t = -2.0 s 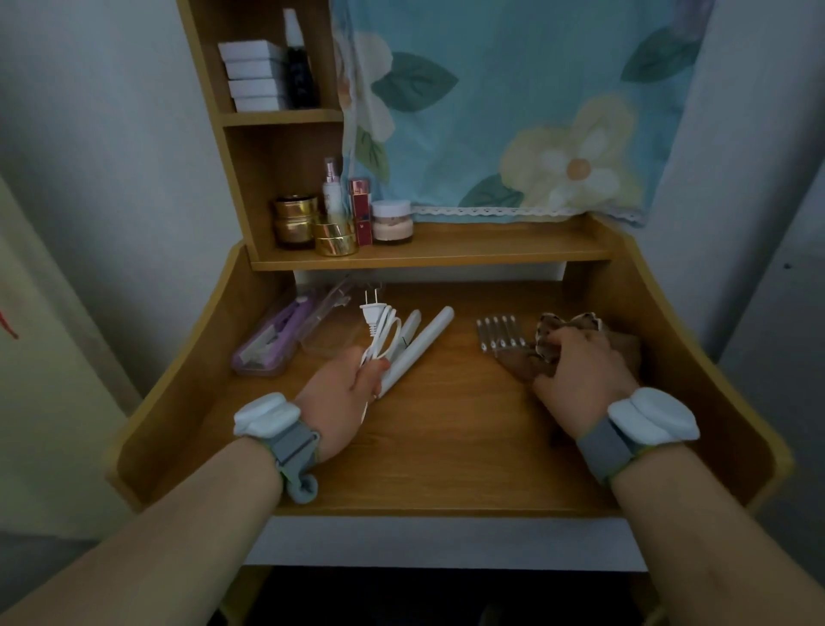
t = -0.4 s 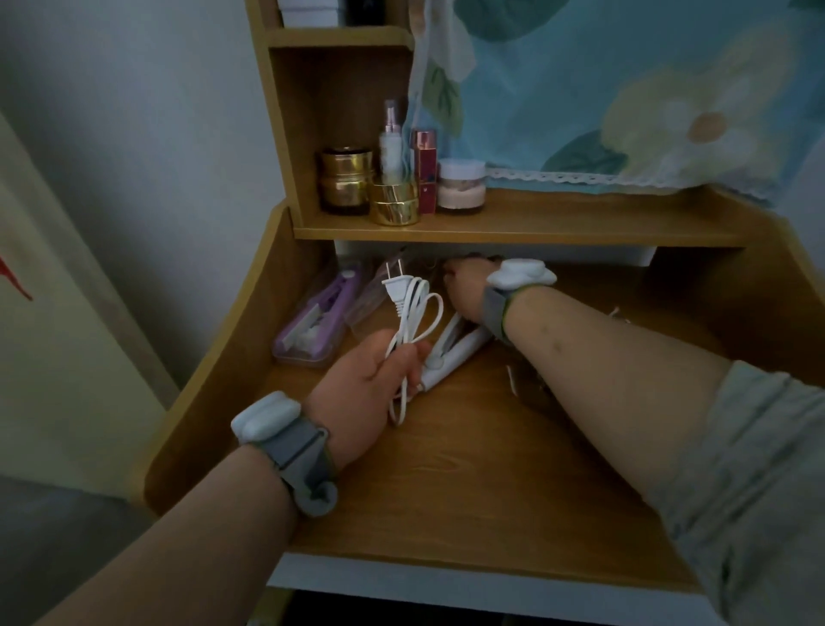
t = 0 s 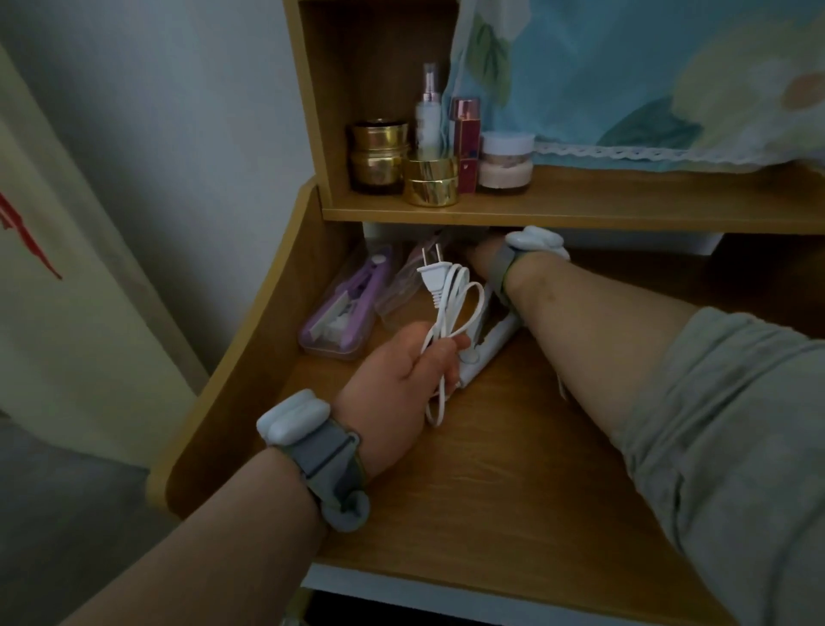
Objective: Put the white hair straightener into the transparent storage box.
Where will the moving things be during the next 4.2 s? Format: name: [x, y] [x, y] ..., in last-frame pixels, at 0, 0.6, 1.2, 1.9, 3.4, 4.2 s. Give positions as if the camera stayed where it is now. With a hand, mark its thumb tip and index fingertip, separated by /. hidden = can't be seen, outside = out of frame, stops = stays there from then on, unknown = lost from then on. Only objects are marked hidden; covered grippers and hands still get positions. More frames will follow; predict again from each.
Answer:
white hair straightener with cord: [477, 342] [487, 347] [508, 346] [547, 326] [541, 323] [589, 333]
small white twist tie: hidden hidden [533, 266] [556, 342] [555, 370] [577, 350]
left hand: [448, 330]/[467, 356] [452, 325]/[459, 347] [448, 322]/[462, 348] [517, 323]/[536, 334] [522, 375]/[541, 362] [569, 353]/[594, 336]

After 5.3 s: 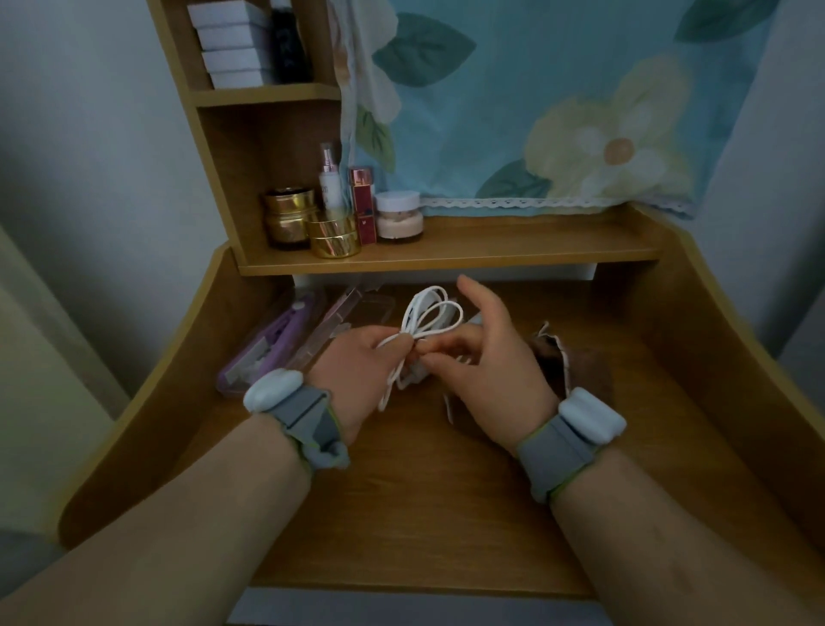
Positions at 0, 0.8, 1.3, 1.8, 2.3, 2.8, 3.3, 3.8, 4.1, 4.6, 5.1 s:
white hair straightener with cord: [423, 336] [446, 342] [453, 336] [445, 341] [433, 344] [425, 350] [438, 348] [429, 339] [427, 329] [421, 333] [432, 339]
small white twist tie: [415, 341] [418, 354] [431, 345] [428, 351] [422, 359] [414, 355] [438, 366] [428, 358] [431, 352] [414, 363] [433, 361]
left hand: [408, 324]/[423, 337] [427, 348]/[442, 366] [433, 346]/[429, 332] [425, 337]/[424, 342] [422, 345]/[414, 346] [411, 345]/[404, 348] [441, 357]/[445, 360] [414, 350]/[421, 347] [439, 342]/[420, 342] [410, 341]/[414, 357] [431, 361]/[428, 365]
right hand: [420, 351]/[458, 272] [417, 352]/[410, 346] [432, 348]/[422, 336] [428, 353]/[418, 337] [425, 358]/[417, 342] [424, 344]/[425, 359] [441, 331]/[446, 340] [434, 355]/[436, 345] [419, 369]/[426, 352] [403, 376]/[408, 360] [435, 339]/[437, 347]

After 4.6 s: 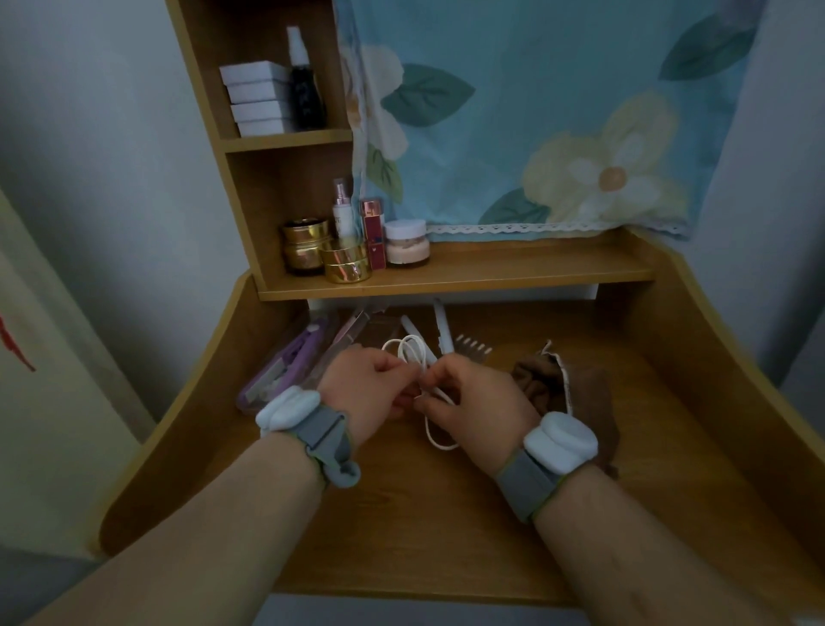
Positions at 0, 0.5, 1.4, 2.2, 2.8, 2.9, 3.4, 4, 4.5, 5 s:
white hair straightener with cord: [428, 352] [438, 358] [420, 369] [423, 367] [395, 356] [395, 347] [435, 318] [461, 307] [361, 380] [359, 422]
transparent storage box with pink label: [353, 333] [353, 333] [353, 333] [353, 333] [353, 333] [353, 333] [353, 333] [355, 354] [349, 417] [361, 386]
small white twist tie: [421, 381] [439, 378] hidden hidden hidden hidden hidden hidden hidden hidden
left hand: [418, 360]/[422, 375] [437, 379]/[435, 383] [410, 375]/[415, 388] [398, 376]/[410, 385] [398, 382]/[409, 372] [399, 385]/[412, 369] [417, 340]/[423, 327] [317, 369]/[320, 365] [320, 380]/[323, 381] [332, 412]/[338, 388]
right hand: [412, 393]/[416, 378] [442, 357]/[443, 365] [434, 374]/[424, 360] [408, 376]/[431, 379] [390, 389]/[410, 368] [401, 400]/[421, 345] [402, 384]/[409, 359] [443, 372]/[464, 325] [419, 366]/[389, 338] [410, 395]/[399, 396]

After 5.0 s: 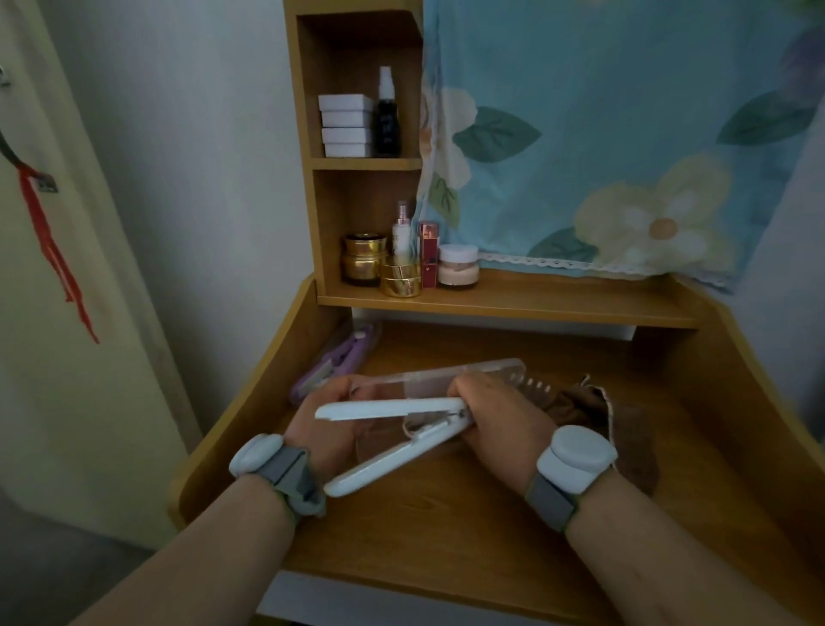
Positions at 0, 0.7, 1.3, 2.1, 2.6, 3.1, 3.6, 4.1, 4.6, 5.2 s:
white hair straightener with cord: [406, 428] [427, 392] [432, 407] [445, 404] [443, 424] [457, 422] [447, 362] [445, 366] [440, 365] [405, 414]
transparent storage box with pink label: [425, 394] [455, 399] stops
left hand: [378, 416]/[387, 395] [364, 349]/[375, 332] [404, 420]/[412, 381] [401, 411]/[415, 375] [400, 412]/[416, 400] [437, 440]/[444, 382] [444, 402]/[435, 370] [446, 381]/[449, 374] [451, 351]/[472, 375] [456, 413]/[462, 387]
right hand: [456, 409]/[447, 409] [486, 395]/[481, 386] [467, 414]/[451, 381] [510, 383]/[519, 380] [485, 399]/[496, 403] [495, 356]/[495, 363] [550, 312]/[550, 321] [569, 307]/[549, 308] [502, 372]/[503, 286] [480, 379]/[463, 336]

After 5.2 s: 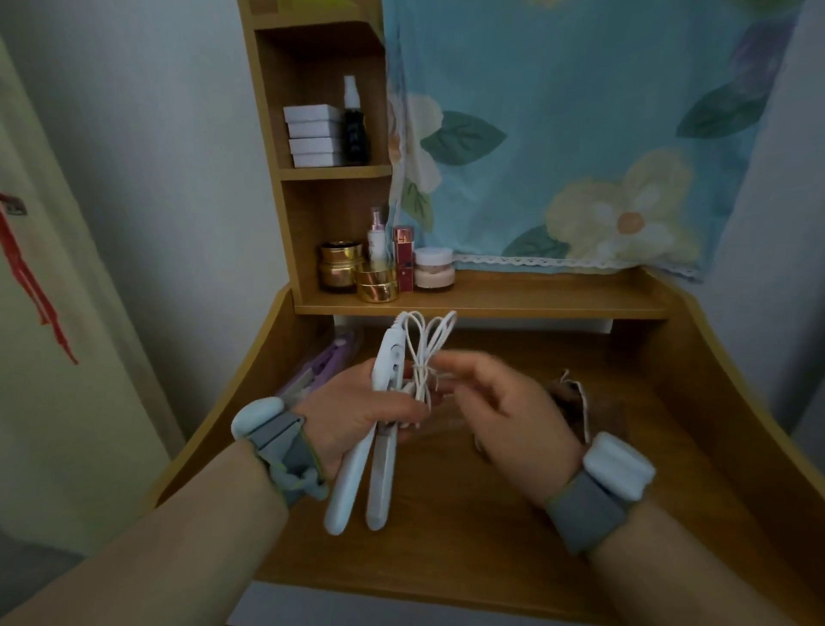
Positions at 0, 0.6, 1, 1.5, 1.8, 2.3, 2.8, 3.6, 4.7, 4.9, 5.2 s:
white hair straightener with cord: [379, 419] [406, 403] [409, 410] [395, 430] [396, 428] [402, 429] [402, 422] [423, 418] stops
transparent storage box with pink label: [441, 413] [441, 413] [404, 404] [388, 398] [388, 398] [403, 408] [405, 410] [424, 405] stops
left hand: [429, 416]/[435, 389] [443, 386]/[432, 351] [356, 418]/[374, 379] [340, 414]/[364, 389] [342, 412]/[359, 392] [374, 473]/[386, 377] [370, 457]/[381, 383] [419, 439]/[417, 368] [420, 443]/[419, 360] [418, 451]/[405, 353] [421, 455]/[409, 361]
right hand: [451, 380]/[432, 339] [453, 405]/[448, 373] [458, 394]/[455, 381] [458, 398]/[436, 386] [443, 423]/[429, 374] [445, 408]/[454, 358] [451, 400]/[461, 364] [457, 401]/[466, 384] [453, 432]/[474, 350] [461, 427]/[473, 356] [464, 428]/[468, 353]

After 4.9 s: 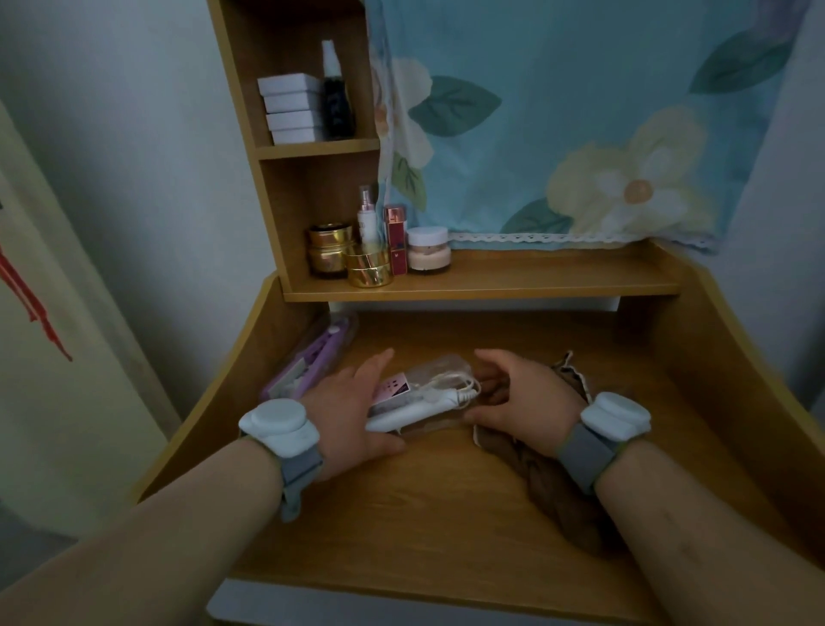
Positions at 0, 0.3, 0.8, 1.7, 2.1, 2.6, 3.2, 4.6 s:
white hair straightener with cord: [415, 408] [413, 407] [415, 407] [418, 409] [418, 409] [418, 409] [418, 409] [381, 397]
transparent storage box with pink label: [412, 396] [413, 396] [415, 399] [414, 406] [417, 407] [383, 413] [384, 414] [381, 405]
left hand: [414, 441]/[398, 339] [417, 445]/[403, 347] [424, 437]/[412, 363] [416, 420]/[423, 354] [419, 424]/[428, 362] [362, 443]/[364, 373] [363, 439]/[366, 376] [374, 422]/[380, 363]
right hand: [458, 414]/[470, 340] [461, 415]/[465, 337] [444, 399]/[450, 342] [440, 425]/[421, 363] [431, 425]/[427, 382] [424, 421]/[404, 368] [426, 422]/[404, 368] [412, 411]/[394, 361]

